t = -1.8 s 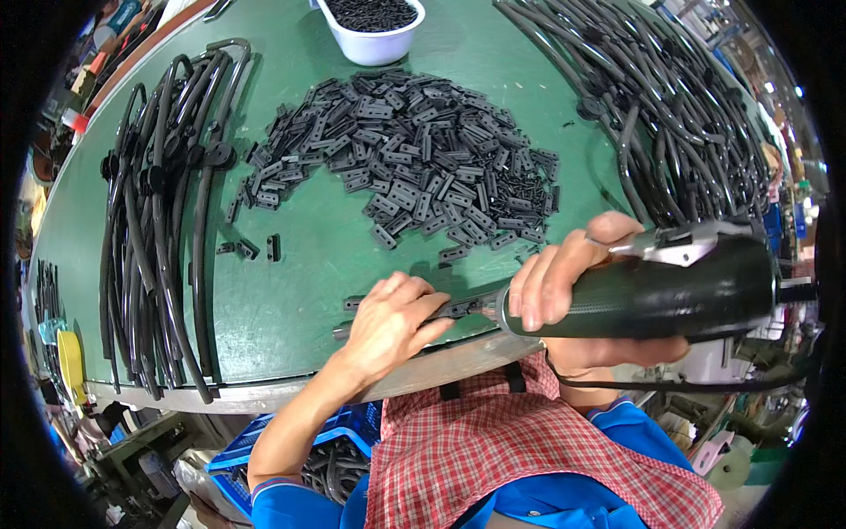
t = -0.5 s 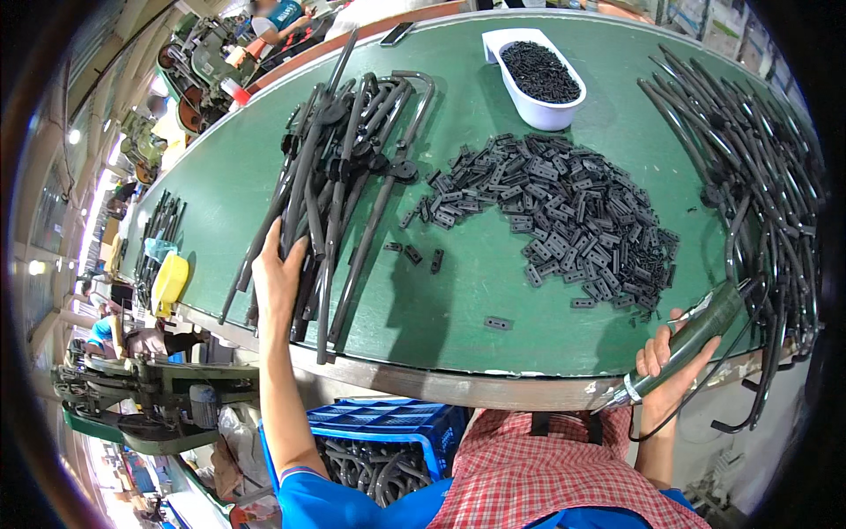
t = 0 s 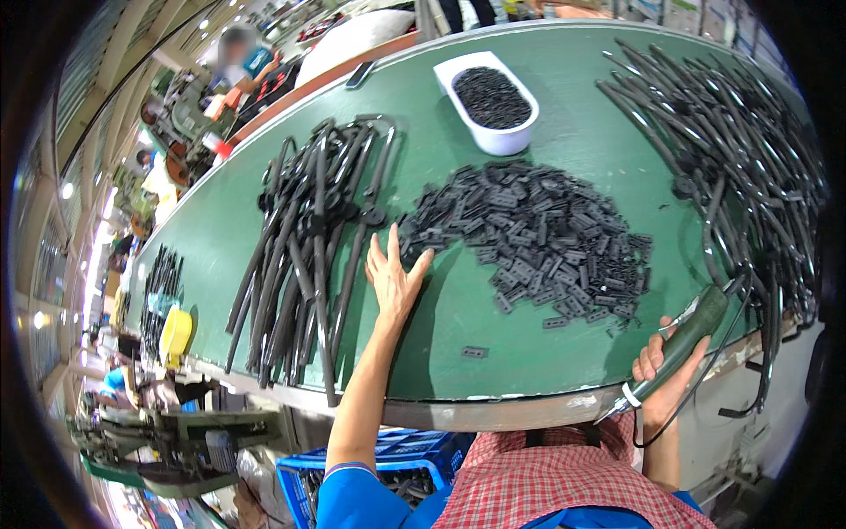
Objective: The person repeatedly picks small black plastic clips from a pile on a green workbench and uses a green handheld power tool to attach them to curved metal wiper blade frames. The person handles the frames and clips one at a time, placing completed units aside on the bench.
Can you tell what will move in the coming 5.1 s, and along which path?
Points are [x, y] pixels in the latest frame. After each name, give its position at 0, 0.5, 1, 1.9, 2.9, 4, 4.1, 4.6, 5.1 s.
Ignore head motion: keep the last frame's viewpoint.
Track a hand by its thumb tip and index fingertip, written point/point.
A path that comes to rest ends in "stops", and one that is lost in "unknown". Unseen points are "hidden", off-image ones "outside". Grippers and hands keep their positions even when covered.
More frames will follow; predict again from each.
green electric screwdriver: [678, 346] [682, 351] [706, 376] hidden [729, 408] [707, 386] [711, 387] [729, 379] [744, 373]
curved dark metal tube frame: hidden hidden [776, 294] [765, 444] [683, 325] [690, 325] stops
left hand: [430, 256]/[396, 228] [527, 273]/[516, 225] [559, 290]/[552, 235] [772, 354]/[792, 351] [560, 358]/[562, 342] [618, 261]/[610, 254] [620, 253]/[609, 248] [581, 371]/[593, 363] [617, 390]/[635, 375]
right hand: [707, 333]/[667, 320] [710, 343]/[672, 325] [728, 381]/[696, 343] unknown

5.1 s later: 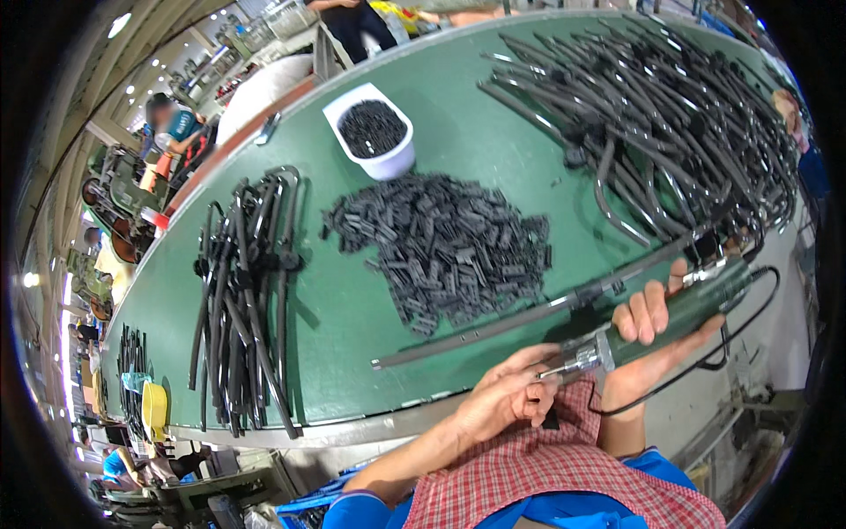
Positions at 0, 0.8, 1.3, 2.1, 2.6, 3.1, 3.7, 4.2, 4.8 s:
green electric screwdriver: [671, 317] [640, 296] [552, 298] [530, 315] [575, 295] [487, 316] [575, 271] [629, 314] [627, 303]
curved dark metal tube frame: [601, 286] [601, 286] [601, 286] [582, 287] [558, 303] [548, 301] [541, 302] [568, 289] [568, 289]
small black plastic clip: hidden hidden [506, 302] [476, 332] [474, 340] stops
left hand: [527, 369]/[554, 349] [436, 259]/[439, 243] [497, 311]/[507, 299] [470, 348]/[471, 327] [470, 356]/[465, 340] [473, 353]/[469, 338] [477, 357]/[472, 337] [507, 263]/[504, 260] [514, 257]/[508, 257]
right hand: [722, 315]/[681, 253] [682, 290]/[627, 251] [590, 277]/[529, 268] [568, 288]/[498, 290] [643, 289]/[544, 243] [496, 370]/[464, 274] [655, 267]/[549, 206] [678, 311]/[607, 281] [653, 303]/[616, 258]

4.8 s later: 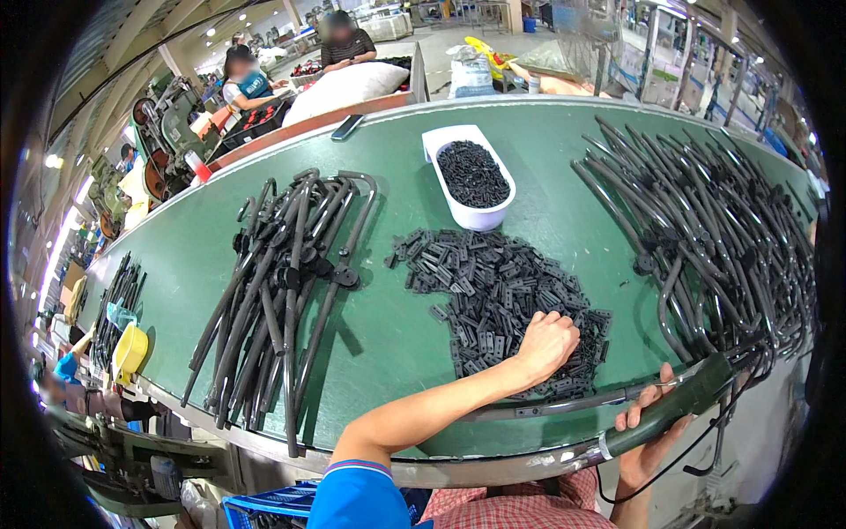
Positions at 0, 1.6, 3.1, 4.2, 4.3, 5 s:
green electric screwdriver: [668, 407] [676, 451] [571, 413] [582, 397] [586, 399] [590, 413]
curved dark metal tube frame: [621, 394] [621, 394] [603, 395] [612, 388] stops
left hand: [572, 343]/[567, 341] [559, 420]/[567, 423] [516, 426]/[518, 406] stops
right hand: [690, 412]/[667, 368] [709, 487]/[712, 384] [579, 459]/[585, 350] [605, 444]/[573, 336] [614, 449]/[577, 339] [588, 453]/[559, 377]

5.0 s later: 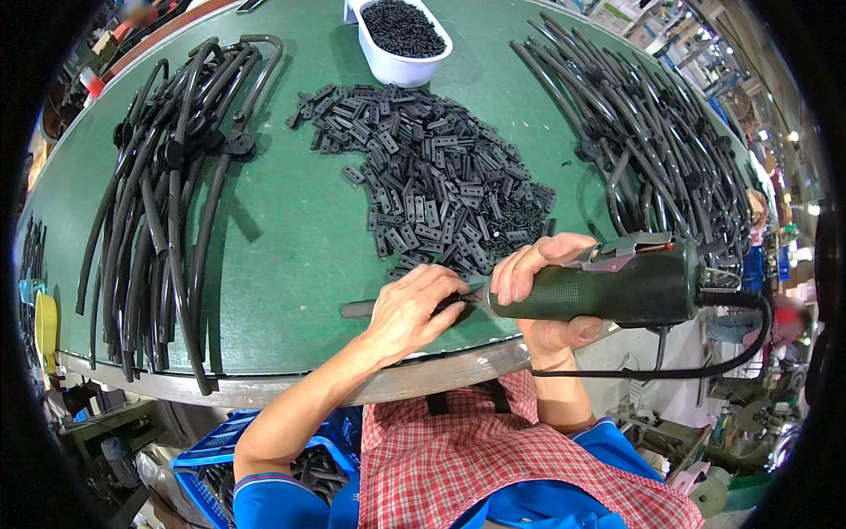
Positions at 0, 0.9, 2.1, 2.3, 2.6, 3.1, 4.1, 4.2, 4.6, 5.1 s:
green electric screwdriver: [592, 287] [559, 282] [555, 277] [551, 272] [587, 297] [650, 337] [674, 341] [678, 342] [682, 342] [682, 317]
curved dark metal tube frame: [575, 268] [600, 274] [597, 273] stops
small black plastic clip: [459, 298] [470, 288] stops
left hand: [461, 307]/[461, 289] [458, 292]/[468, 282] [450, 406]/[447, 401] [426, 400]/[431, 394] [482, 294]/[481, 281] [491, 228]/[485, 222] [500, 342]/[506, 335] [504, 345]/[510, 337] [514, 351]/[522, 345] [456, 306]/[462, 276]
right hand: [602, 341]/[538, 240] [588, 267]/[538, 253] [588, 263]/[533, 247] [583, 260]/[529, 244] [604, 295]/[562, 272] [676, 363]/[648, 292] [708, 381]/[710, 278] [708, 383]/[706, 282] [714, 367]/[707, 286] [716, 352]/[695, 258]

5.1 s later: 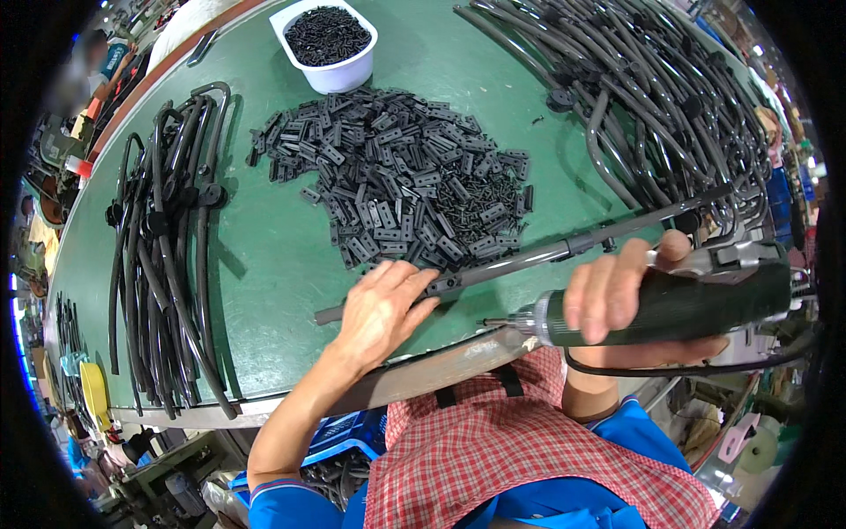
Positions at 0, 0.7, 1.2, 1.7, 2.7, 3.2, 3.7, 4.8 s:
green electric screwdriver: [668, 304] [444, 312] [619, 297] [607, 313] [710, 455] [706, 370] [683, 319] [683, 300]
curved dark metal tube frame: [586, 241] [572, 246] [557, 248] [175, 208] hidden hidden hidden hidden
curved dark metal tube frame: hidden hidden hidden hidden [693, 344] [625, 335] [520, 269] [540, 271]
left hand: [431, 306]/[430, 274] [439, 308]/[437, 281] [435, 310]/[433, 279] [179, 289]/[168, 270] [682, 260]/[710, 255] [514, 361]/[506, 340] [403, 328]/[396, 312] [434, 322]/[429, 302]
right hand: [722, 346]/[675, 221] [469, 395]/[408, 269] [679, 309]/[601, 252] [635, 319]/[577, 292] [700, 483]/[733, 445] [721, 388]/[717, 338] [701, 318]/[686, 296] [714, 297]/[696, 274]

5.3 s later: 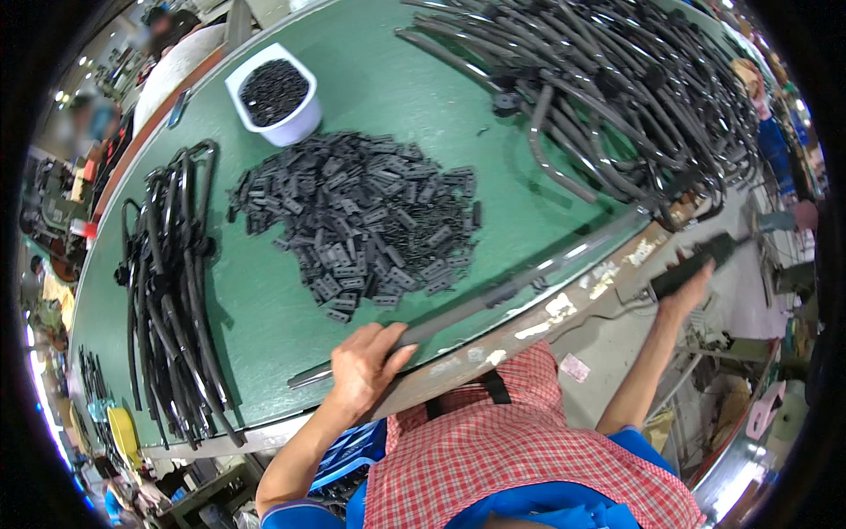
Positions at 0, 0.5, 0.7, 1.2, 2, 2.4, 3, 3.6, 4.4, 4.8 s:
green electric screwdriver: [690, 267] [732, 302] [673, 283] [620, 241] [613, 335] [589, 274] [519, 288] [519, 289] [497, 319] [344, 398]
curved dark metal tube frame: [518, 283] [528, 284] [528, 284] [528, 284] [528, 284] [515, 285] [469, 302] [469, 302] [477, 298] [473, 292]
small black plastic clip: hidden hidden hidden hidden hidden hidden hidden [297, 285] [392, 343] [392, 343]
left hand: [410, 348]/[403, 329] [417, 258]/[422, 231] [424, 247]/[425, 239] [399, 261]/[395, 259] [420, 337]/[433, 320] [371, 366]/[366, 343] [342, 336]/[337, 318] [295, 292]/[288, 283] [389, 356]/[376, 342] [392, 356]/[381, 340]
right hand: [712, 260]/[702, 244] [771, 337]/[757, 245] [704, 290]/[653, 227] [666, 271]/[549, 196] [698, 363]/[630, 248] [660, 259]/[591, 211] [575, 268]/[494, 242] [573, 266]/[491, 244] [598, 353]/[452, 261] [349, 416]/[323, 346]

